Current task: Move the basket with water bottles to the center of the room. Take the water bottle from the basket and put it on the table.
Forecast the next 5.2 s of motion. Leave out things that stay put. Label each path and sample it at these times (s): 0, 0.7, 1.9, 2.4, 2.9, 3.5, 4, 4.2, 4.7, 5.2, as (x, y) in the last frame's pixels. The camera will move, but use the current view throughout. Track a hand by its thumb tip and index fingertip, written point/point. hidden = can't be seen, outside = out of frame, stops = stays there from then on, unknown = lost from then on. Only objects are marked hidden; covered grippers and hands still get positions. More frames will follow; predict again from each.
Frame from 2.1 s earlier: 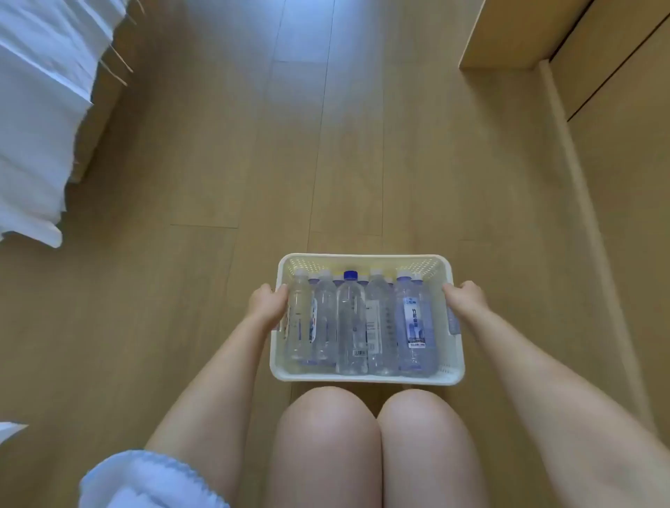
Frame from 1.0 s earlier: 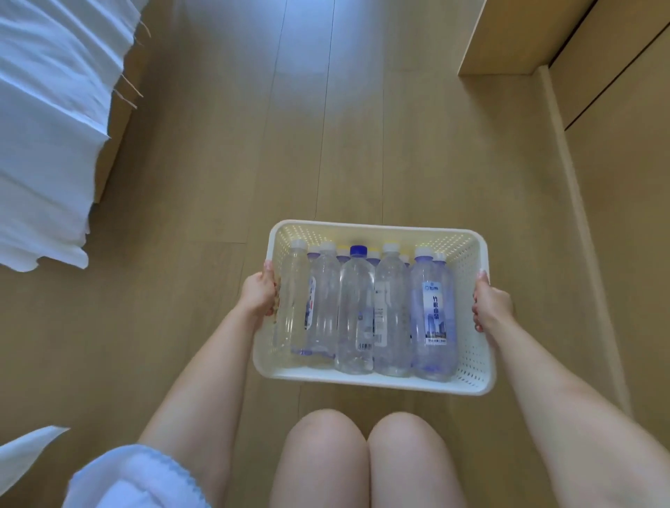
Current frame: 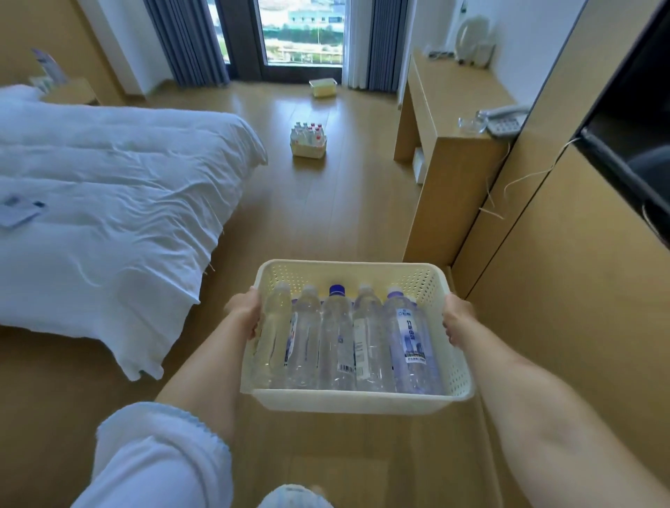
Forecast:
large cream plastic basket: (354, 335) (347, 193) (353, 90) (346, 74) (352, 63) (360, 70) (355, 114) (353, 128) (350, 145) (350, 146)
purple-tinted bottle with white cap: (405, 341) (378, 192) (373, 87) (361, 70) (366, 59) (371, 65) (365, 110) (363, 125) (360, 142) (360, 144)
clear bottle with white cap and barcode label: (371, 339) (355, 190) (359, 87) (349, 69) (356, 59) (362, 65) (357, 110) (356, 125) (353, 142) (353, 143)
small clear bottle with white cap: (305, 337) (313, 187) (333, 86) (328, 67) (338, 58) (347, 64) (343, 109) (342, 124) (340, 141) (340, 142)
clear bottle with blue cap: (337, 338) (333, 184) (346, 81) (338, 64) (346, 54) (354, 61) (350, 107) (349, 122) (346, 139) (346, 141)
clear bottle with white cap and white label: (273, 336) (294, 177) (323, 77) (319, 58) (330, 50) (341, 57) (338, 103) (337, 118) (336, 135) (335, 137)
purple-tinted bottle with white cap: (386, 272) (382, 172) (376, 67) (361, 51) (367, 42) (372, 49) (366, 97) (364, 114) (361, 132) (361, 133)
left hand: (253, 288)/(258, 310) (281, 163)/(286, 175) (311, 76)/(315, 77) (311, 60)/(313, 59) (321, 52)/(324, 55) (331, 65)/(333, 65) (330, 110)/(333, 109) (330, 123)/(333, 124) (329, 140)/(332, 139) (328, 139)/(330, 143)
right hand: (447, 301)/(441, 313) (412, 174)/(407, 184) (393, 78)/(396, 90) (380, 68)/(379, 73) (382, 56)/(380, 59) (384, 65)/(382, 65) (377, 111)/(375, 109) (374, 125)/(372, 124) (371, 142)/(368, 142) (371, 142)/(368, 143)

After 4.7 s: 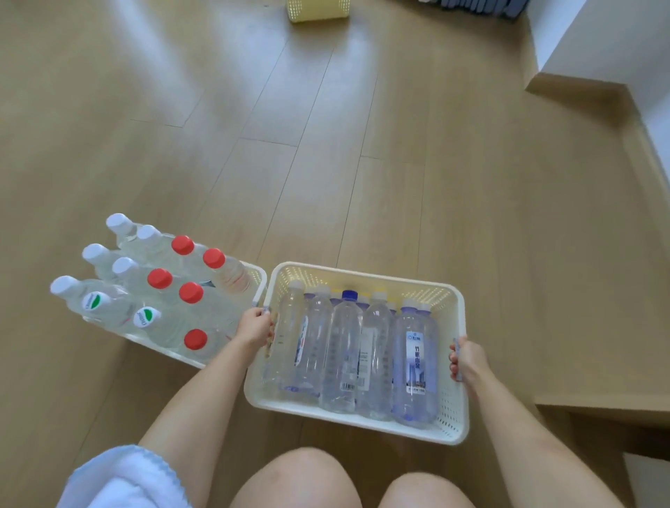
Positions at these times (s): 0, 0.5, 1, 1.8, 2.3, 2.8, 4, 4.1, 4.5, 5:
purple-tinted bottle with white cap: (410, 361) (409, 359) (413, 362) (415, 362) (450, 332) (446, 333) (427, 302) (432, 287) (596, 104) hidden
clear bottle with white cap and barcode label: (375, 356) (375, 354) (380, 356) (380, 356) (380, 356) (382, 355) (345, 294) (350, 284) (420, 109) hidden
purple-tinted bottle with white cap: (429, 361) (428, 361) (436, 374) stops
left hand: (266, 314)/(274, 321) (264, 307)/(274, 313) (278, 317)/(268, 304) (311, 311)/(313, 311) (391, 339)/(384, 348) (398, 348)/(376, 347) (349, 282)/(350, 272) (355, 274)/(354, 265) (419, 110)/(413, 127) unknown
right hand: (460, 340)/(451, 349) (460, 339)/(447, 345) (407, 337)/(428, 319) (399, 359)/(415, 362) (438, 326)/(436, 329) (446, 328)/(427, 320) (413, 281)/(413, 277) (417, 269)/(419, 266) (539, 103)/(540, 123) unknown

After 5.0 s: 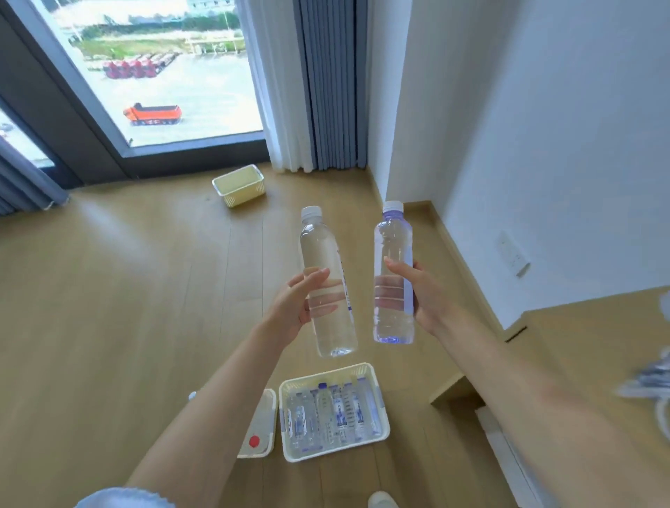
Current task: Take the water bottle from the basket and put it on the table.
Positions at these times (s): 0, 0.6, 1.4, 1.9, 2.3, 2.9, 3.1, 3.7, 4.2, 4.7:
purple-tinted bottle with white cap: (394, 274) (626, 428) hidden outside outside outside outside outside outside hidden
clear bottle with white cap and barcode label: (327, 283) (519, 386) hidden outside outside outside outside outside outside hidden
left hand: (331, 274)/(330, 274) (548, 391)/(534, 365) unknown
right hand: (380, 262)/(385, 263) (642, 440)/(656, 430) unknown

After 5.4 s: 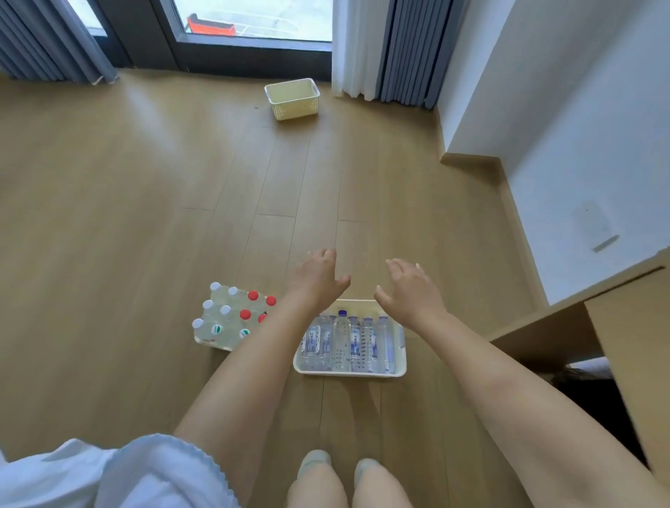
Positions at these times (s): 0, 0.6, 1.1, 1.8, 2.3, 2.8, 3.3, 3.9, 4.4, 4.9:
small clear bottle with white cap: (326, 341) (326, 341) (326, 341) (329, 337) (330, 332) (346, 292) (475, 111) outside hidden hidden
clear bottle with blue cap: (341, 340) (341, 340) (341, 340) (345, 340) (353, 337) (381, 294) (587, 123) outside hidden hidden
left hand: (347, 271)/(330, 251) (329, 332)/(321, 321) (326, 336)/(314, 329) (338, 339)/(327, 343) (338, 335)/(334, 333) (354, 300)/(350, 296) (474, 163)/(462, 158) outside unknown
right hand: (379, 284)/(388, 257) (351, 334)/(354, 319) (341, 335)/(354, 327) (340, 336)/(349, 335) (350, 332)/(354, 330) (374, 290)/(378, 288) (540, 128)/(540, 128) outside unknown

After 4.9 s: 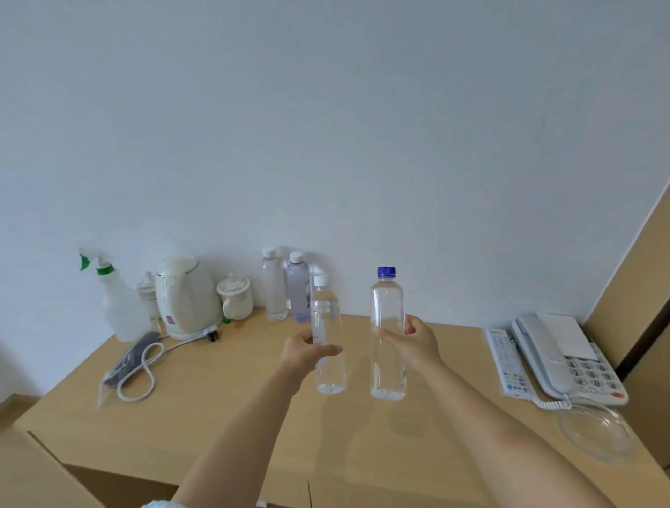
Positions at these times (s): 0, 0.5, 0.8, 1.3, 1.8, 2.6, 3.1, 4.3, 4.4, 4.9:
small clear bottle with white cap: (327, 335) (333, 309) (329, 296) (328, 295) (326, 292) (327, 289) (327, 289) hidden hidden hidden
clear bottle with blue cap: (387, 334) (373, 310) (363, 296) (356, 294) (352, 293) (353, 288) (353, 288) hidden hidden hidden
left hand: (342, 350)/(333, 341) (344, 324)/(334, 313) (340, 310)/(328, 302) (337, 308)/(324, 300) (335, 306)/(324, 297) (311, 318)/(298, 310) (160, 489)/outside outside outside outside
right hand: (374, 328)/(394, 318) (362, 306)/(382, 298) (351, 297)/(372, 287) (345, 298)/(362, 287) (339, 297)/(359, 286) (334, 315)/(334, 303) (196, 463)/(199, 423) outside outside outside

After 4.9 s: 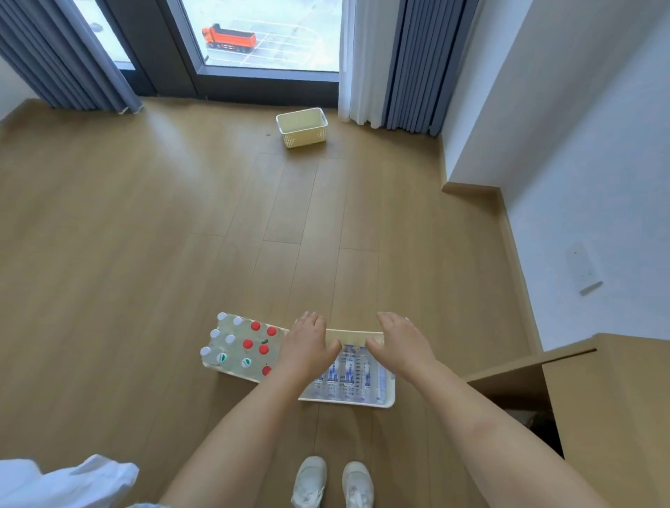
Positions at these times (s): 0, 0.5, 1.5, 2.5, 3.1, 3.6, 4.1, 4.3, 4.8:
clear bottle with white cap and white label: (307, 365) (307, 365) (307, 365) (319, 364) (325, 364) (314, 370) (323, 366) (326, 355) (337, 330)
purple-tinted bottle with white cap: (381, 377) (381, 377) (381, 377) (376, 372) (374, 373) (371, 374) (355, 360) (354, 351) (365, 336)
left hand: (338, 333)/(322, 309) (321, 364)/(313, 353) (315, 365)/(304, 362) (323, 363)/(317, 365) (328, 364)/(333, 358) (318, 366)/(323, 364) (328, 358)/(332, 355) (331, 349)/(334, 349) (345, 331)/(343, 325)
right hand: (368, 335)/(378, 310) (367, 360)/(374, 347) (369, 371)/(382, 371) (372, 377)/(386, 369) (366, 369)/(383, 368) (364, 371)/(378, 370) (354, 354)/(348, 353) (349, 348)/(349, 344) (358, 331)/(367, 326)

